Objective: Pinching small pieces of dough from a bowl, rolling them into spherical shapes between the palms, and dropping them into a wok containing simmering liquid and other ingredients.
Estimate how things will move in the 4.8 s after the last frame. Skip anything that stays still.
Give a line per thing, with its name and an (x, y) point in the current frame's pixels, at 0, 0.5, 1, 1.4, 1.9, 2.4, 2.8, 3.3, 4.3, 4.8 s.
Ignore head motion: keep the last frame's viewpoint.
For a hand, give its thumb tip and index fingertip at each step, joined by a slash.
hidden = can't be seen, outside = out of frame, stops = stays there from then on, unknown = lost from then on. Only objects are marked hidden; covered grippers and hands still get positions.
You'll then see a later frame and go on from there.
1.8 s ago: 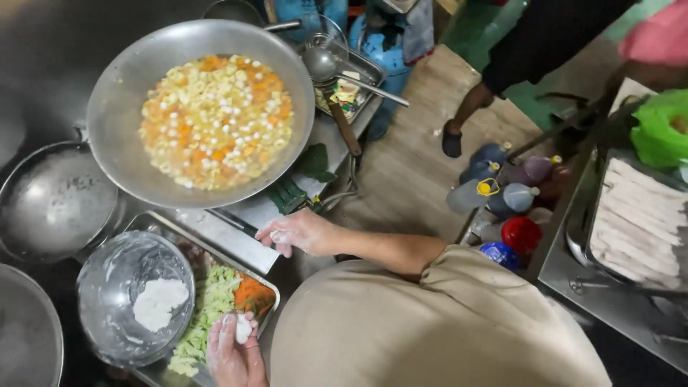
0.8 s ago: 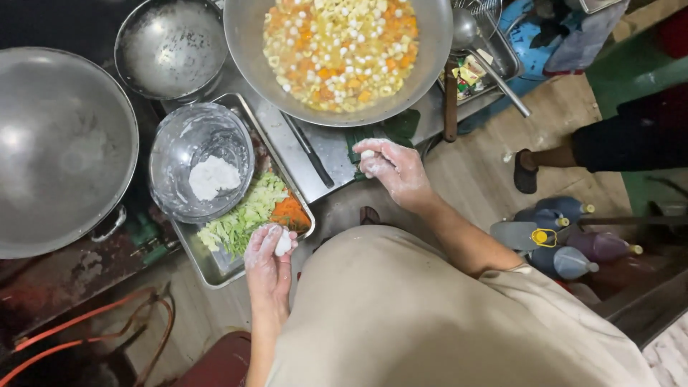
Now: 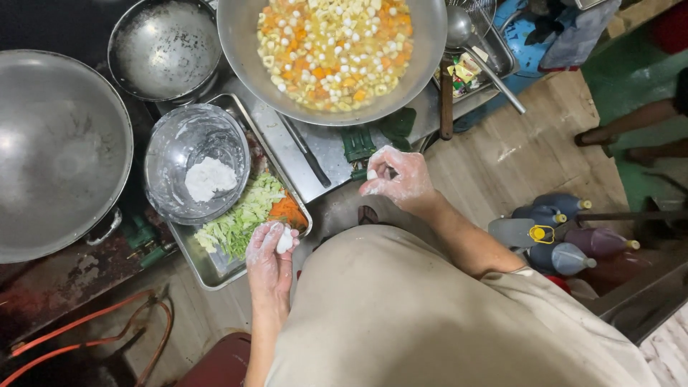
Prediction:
large white dough lump: (284, 240) (284, 239) (283, 239) (283, 239) (278, 244) (271, 245) (292, 228) (299, 234) stops
small white dough ball: (372, 175) (365, 163) (369, 173) (374, 160) (397, 112) hidden hidden hidden hidden hidden
small white dough ball: hidden hidden hidden hidden hidden hidden hidden (312, 214) (410, 120) (408, 109)
left hand: (279, 226)/(272, 227) (278, 226)/(273, 226) (278, 226)/(273, 226) (278, 225)/(274, 226) (272, 231)/(268, 231) (262, 236)/(257, 236) (288, 221)/(281, 210) (301, 222)/(294, 220) (296, 230)/(289, 229) (297, 225)/(291, 223)
right hand: (358, 189)/(367, 175) (363, 167)/(351, 162) (355, 184)/(360, 173) (374, 159)/(362, 162) (401, 111)/(384, 106) (343, 115)/(346, 88) (292, 223)/(282, 216) (314, 220)/(305, 211) (407, 115)/(402, 109) (400, 114)/(398, 96)

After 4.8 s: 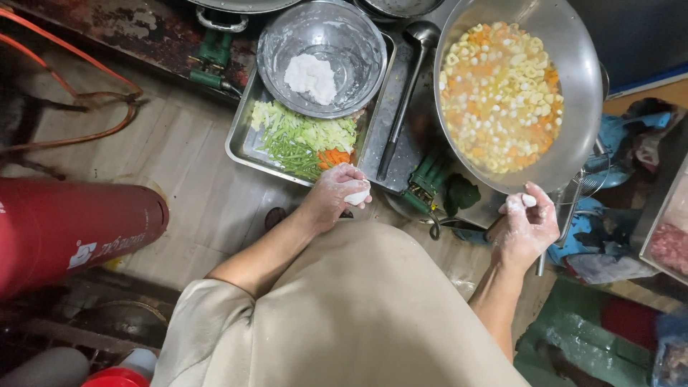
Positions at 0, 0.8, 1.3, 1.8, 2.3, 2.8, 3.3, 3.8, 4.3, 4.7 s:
large white dough lump: (357, 193) (355, 192) (356, 191) (351, 189) (345, 185) (349, 184) (350, 179) (349, 177) (357, 169) (361, 177)
small white dough ball: (528, 200) (519, 200) (525, 197) (510, 199) (525, 203) (568, 194) (553, 151) (542, 141) hidden hidden
left hand: (370, 185)/(363, 179) (366, 181)/(363, 177) (368, 181)/(362, 176) (362, 179)/(358, 174) (352, 174)/(350, 170) (356, 173)/(351, 169) (355, 170)/(352, 166) (352, 163)/(350, 158) (357, 163)/(358, 154) (362, 168)/(360, 157)
right hand: (518, 197)/(533, 185) (516, 197)/(529, 189) (528, 197)/(524, 183) (502, 195)/(510, 187) (526, 197)/(520, 191) (570, 191)/(568, 177) (558, 152)/(551, 138) (536, 136)/(544, 132) (491, 129)/(508, 110) (389, 165)/(386, 165)

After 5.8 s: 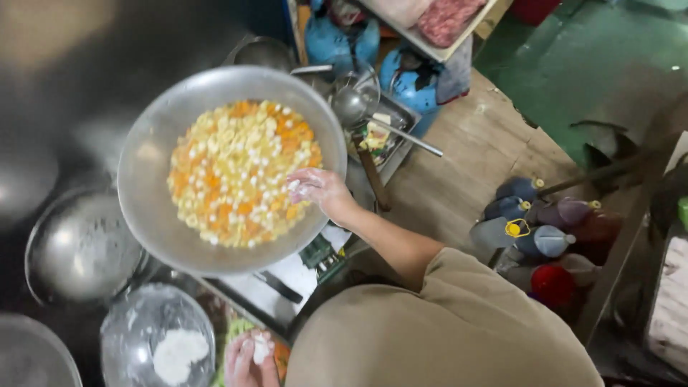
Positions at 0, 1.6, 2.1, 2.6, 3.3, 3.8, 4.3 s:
large white dough lump: (261, 348) (284, 311) (268, 316) (270, 330) (260, 370) (277, 338) (277, 317)
small white dough ball: (295, 186) (373, 149) (388, 150) (392, 148) (300, 100) hidden hidden
left hand: (267, 345)/(250, 341) (280, 306)/(276, 301) (260, 304)/(274, 299) (274, 330)/(250, 321) (255, 374)/(252, 368) (277, 337)/(270, 334) (269, 312)/(264, 309)
right hand: (296, 190)/(289, 181) (367, 156)/(364, 147) (390, 147)/(379, 140) (385, 152)/(385, 141) (297, 113)/(289, 101) (289, 321)/(265, 308) (277, 316)/(268, 304)

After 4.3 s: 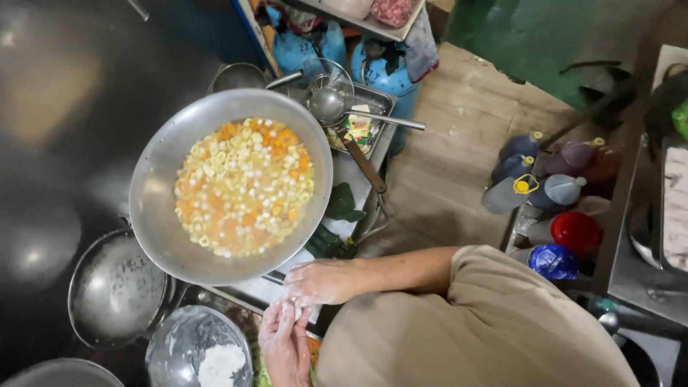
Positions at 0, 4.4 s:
large white dough lump: (298, 309) (251, 359)
left hand: (289, 306)/(285, 304) (236, 343)/(245, 342)
right hand: (295, 305)/(285, 298) (344, 184)/(345, 173)

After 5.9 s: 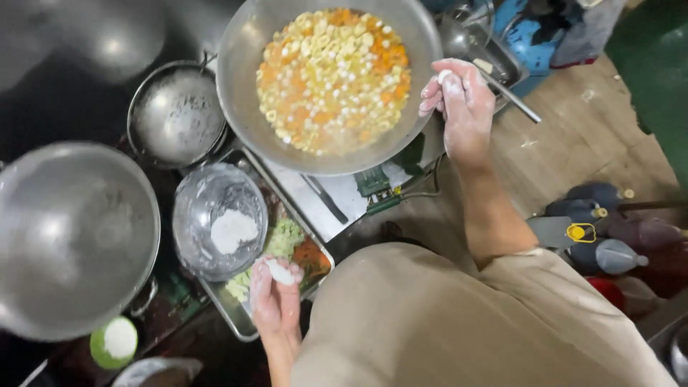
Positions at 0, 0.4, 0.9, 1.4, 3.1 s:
large white dough lump: (281, 272) (289, 272) (329, 251) (330, 257) hidden
left hand: (267, 267)/(272, 258) (285, 271)/(282, 257) (326, 245)/(320, 241) (333, 259)/(337, 252) (253, 229)/(264, 253)
right hand: (449, 78)/(435, 68) (365, 115)/(364, 91) (336, 254)/(331, 243) (364, 217)/(351, 211) (429, 129)/(424, 109)

